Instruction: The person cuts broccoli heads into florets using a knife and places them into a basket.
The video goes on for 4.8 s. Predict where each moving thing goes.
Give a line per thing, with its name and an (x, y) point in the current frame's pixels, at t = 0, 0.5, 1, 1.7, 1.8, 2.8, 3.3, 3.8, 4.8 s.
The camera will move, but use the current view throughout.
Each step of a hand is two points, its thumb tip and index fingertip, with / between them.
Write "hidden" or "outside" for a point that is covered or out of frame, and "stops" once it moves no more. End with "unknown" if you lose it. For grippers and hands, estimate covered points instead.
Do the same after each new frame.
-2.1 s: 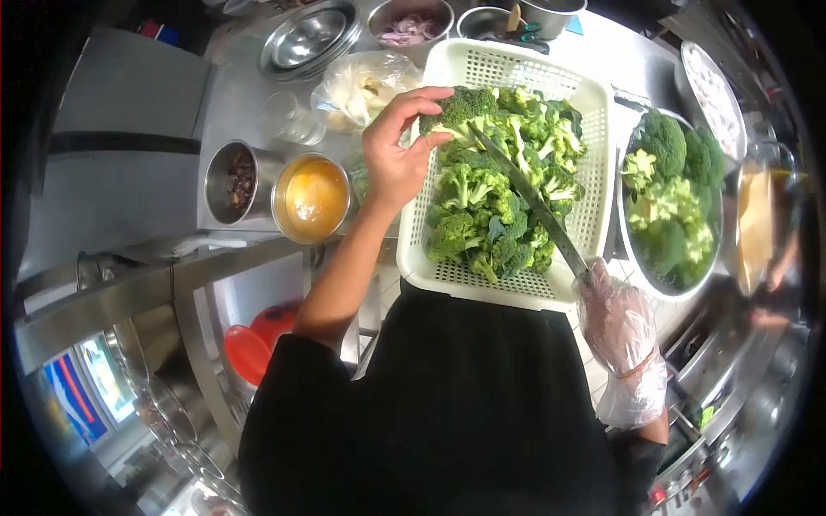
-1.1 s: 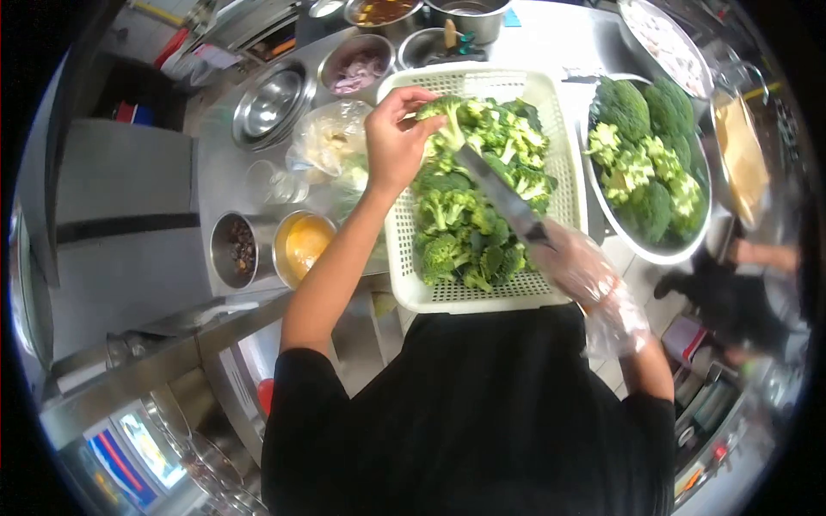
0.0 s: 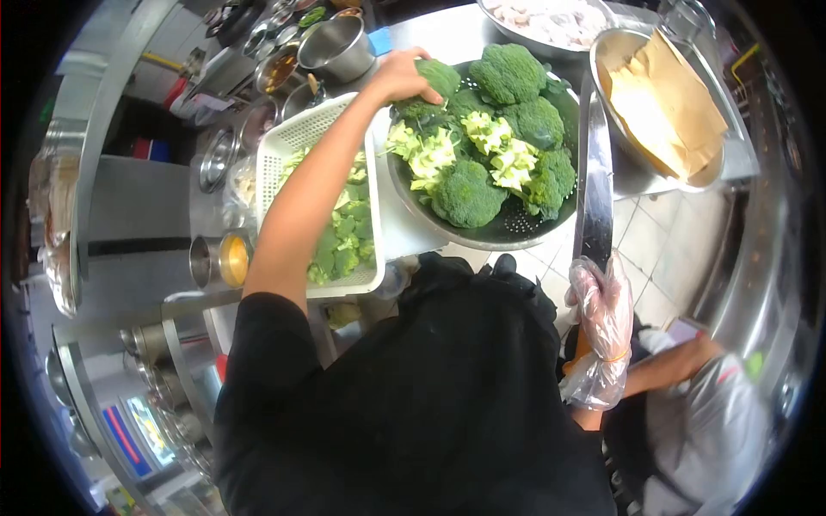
large knife with orange handle: (595, 206) (376, 154) (256, 195) (245, 190) (261, 186) (238, 181) (248, 178) (264, 178) (259, 172)
broccoli head: (432, 83) (286, 173) (240, 211) (237, 212) (253, 204) (249, 199) (259, 196) (238, 197) (242, 188)
left hand: (433, 102)/(425, 57) (283, 209)/(253, 167) (245, 241)/(229, 231) (249, 236)/(212, 211) (265, 227)/(227, 206) (224, 200)/(236, 185) (223, 198)/(249, 182) (229, 206)/(220, 184) (252, 210)/(228, 203)
right hand: (580, 271)/(583, 258) (406, 217)/(412, 199) (270, 228)/(275, 211) (268, 226)/(255, 210) (272, 221)/(276, 210) (260, 203)/(248, 190) (268, 210)/(270, 201) (279, 213)/(283, 199) (265, 210)/(277, 204)

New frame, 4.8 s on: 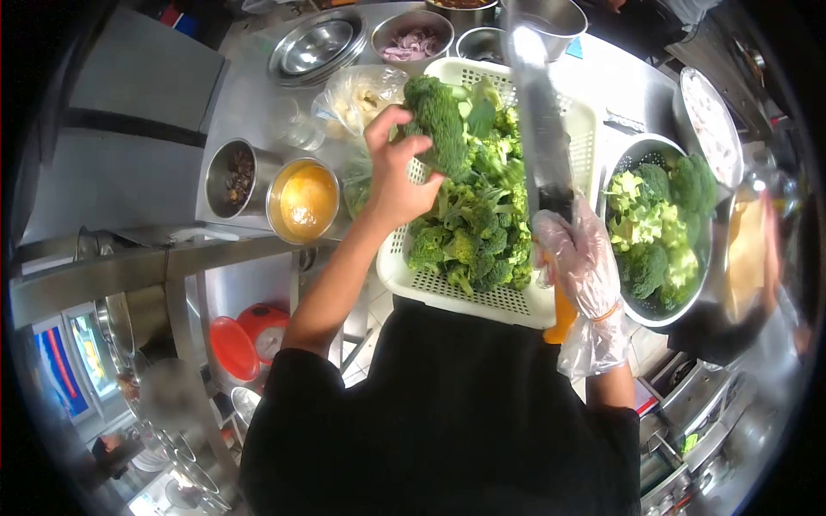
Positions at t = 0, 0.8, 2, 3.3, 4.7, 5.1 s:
large knife with orange handle: (547, 148) (516, 169) (574, 146) (515, 153) (604, 165) (528, 148)
broccoli head: (439, 125) (462, 151) (416, 140) (475, 142) (507, 167) (494, 185)
left hand: (436, 165)/(427, 141) (437, 183)/(453, 189) (388, 147)/(395, 108) (454, 160)/(453, 130) (504, 206)/(475, 139) (471, 205)/(489, 194)
right hand: (548, 216)/(548, 208) (516, 217)/(505, 198) (581, 238)/(589, 205) (542, 208)/(536, 198) (573, 242)/(582, 220) (545, 226)/(539, 214)

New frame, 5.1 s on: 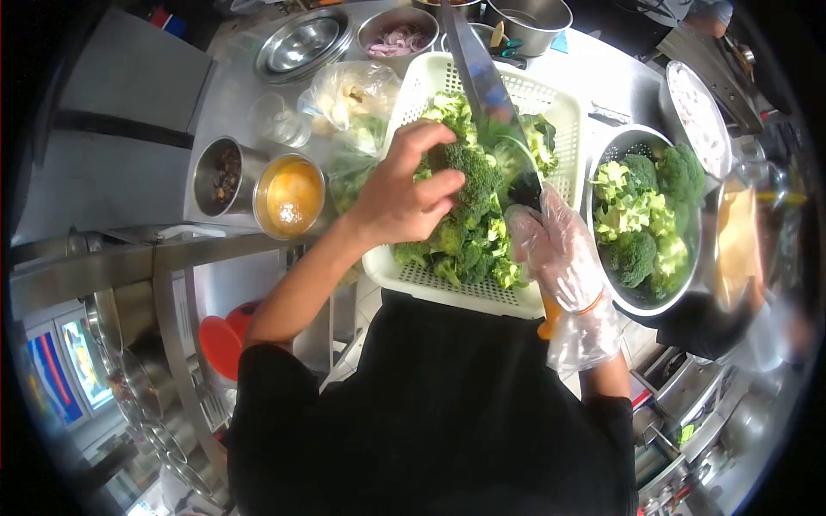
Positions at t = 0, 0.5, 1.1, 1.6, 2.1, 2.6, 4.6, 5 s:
large knife with orange handle: (503, 135) (541, 135) (475, 140) (491, 144) (531, 154) (564, 174) (666, 238) (643, 222)
broccoli head: (470, 174) (412, 147) (437, 138) (450, 127) (434, 109) (538, 133) hidden hidden
left hand: (447, 197)/(464, 183) (405, 167)/(408, 119) (432, 157)/(417, 119) (448, 153)/(420, 112) (397, 111)/(414, 85) (527, 129)/(525, 119) (647, 209)/(665, 190) (444, 142)/(447, 107)
right hand: (524, 214)/(517, 202) (553, 207)/(565, 186) (496, 217)/(512, 182) (509, 226)/(512, 193) (543, 241)/(555, 210) (573, 263)/(585, 228) (651, 277)/(656, 266) (627, 269)/(623, 267)

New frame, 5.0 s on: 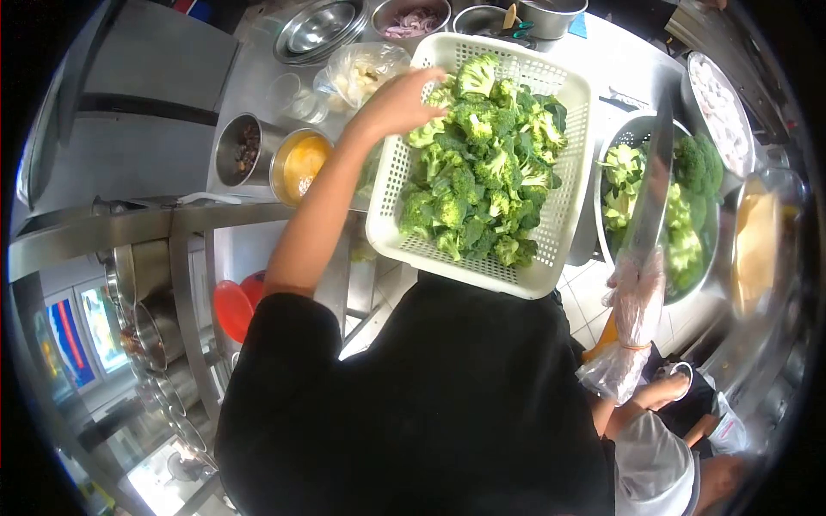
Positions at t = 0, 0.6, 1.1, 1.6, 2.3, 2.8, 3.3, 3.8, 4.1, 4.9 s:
large knife with orange handle: (649, 206) (708, 266) (690, 287) (598, 187) (652, 253) (588, 208) (573, 199) (573, 213) (555, 189) (521, 155)
pale broccoli stem piece: (436, 98) (602, 122) (640, 142) stops
large broccoli chunk: (476, 77) (476, 77) (480, 82) (480, 85) (486, 91) (496, 71) (540, 80) (567, 115) (528, 94) (480, 80)
left hand: (446, 117)/(450, 84) (610, 127)/(623, 106) (477, 81)/(486, 51) (459, 98)/(452, 76) (475, 104)/(484, 76) (491, 66)/(468, 59) (534, 97)/(505, 71) (545, 129)/(541, 89) (511, 111)/(502, 75) (464, 104)/(463, 71)
right hand: (629, 255)/(626, 253) (672, 307)/(670, 295) (649, 330)/(661, 316) (603, 269)/(600, 259) (629, 311)/(630, 296) (598, 285)/(608, 265) (593, 280)/(602, 256) (591, 282)/(592, 257) (574, 245)/(571, 221) (552, 197)/(549, 177)

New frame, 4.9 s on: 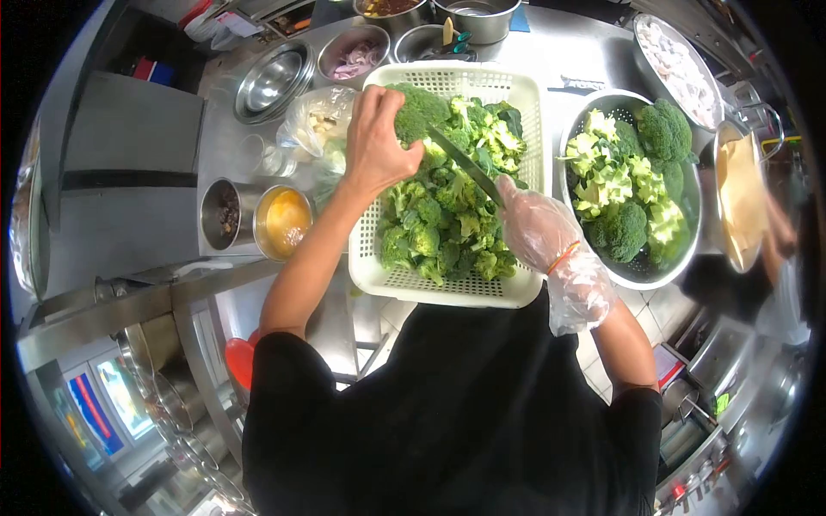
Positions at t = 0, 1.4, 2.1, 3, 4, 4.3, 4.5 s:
large knife with orange handle: (478, 174) (451, 125) (462, 115) (435, 147) (630, 195) (672, 221) (685, 240)
large broccoli chunk: (418, 114) (427, 132) (429, 139) (408, 192) hidden hidden hidden
left hand: (411, 138)/(403, 106) (410, 146)/(411, 113) (395, 112)/(446, 99) (403, 181)/(436, 143) (425, 107)/(416, 90) (416, 147)/(428, 130) (417, 175)/(430, 148)
right hand: (515, 208)/(509, 189) (475, 195)/(479, 160) (467, 194)/(476, 153) (456, 215)/(461, 190) (614, 263)/(613, 238) (658, 279)/(656, 254) (674, 293)/(671, 271)

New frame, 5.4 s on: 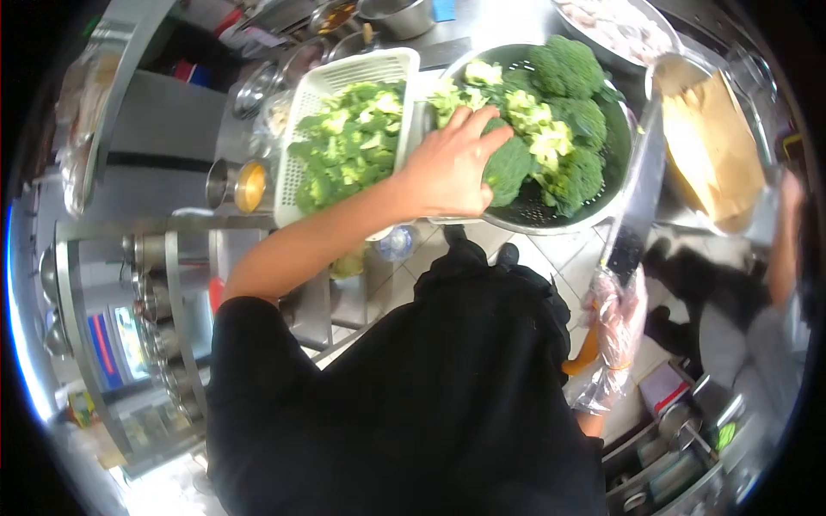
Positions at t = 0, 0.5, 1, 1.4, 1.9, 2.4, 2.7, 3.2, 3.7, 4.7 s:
large knife with orange handle: (635, 213) (545, 145) (271, 128) (269, 117) (286, 106) (282, 103) (298, 89) (281, 127) (295, 106) (305, 110)
broccoli head: (497, 161) (335, 133) (295, 147) (269, 138) (280, 131) (281, 131) (271, 114) (277, 121) stops
left hand: (471, 178)/(502, 132) (282, 168)/(336, 122) (255, 158)/(279, 134) (249, 170)/(252, 128) (264, 161)/(266, 116) (266, 162)/(263, 113) (276, 142)/(248, 114) (269, 142)/(253, 142) (243, 134)/(270, 115) (256, 136)/(264, 106)
right hand: (601, 275)/(605, 258) (538, 243)/(541, 229) (308, 163)/(299, 148) (275, 162)/(275, 145) (296, 159)/(295, 141) (289, 152)/(292, 143) (293, 141)/(303, 131) (280, 162)/(282, 149) (299, 158)/(297, 136) (316, 154)/(317, 140)

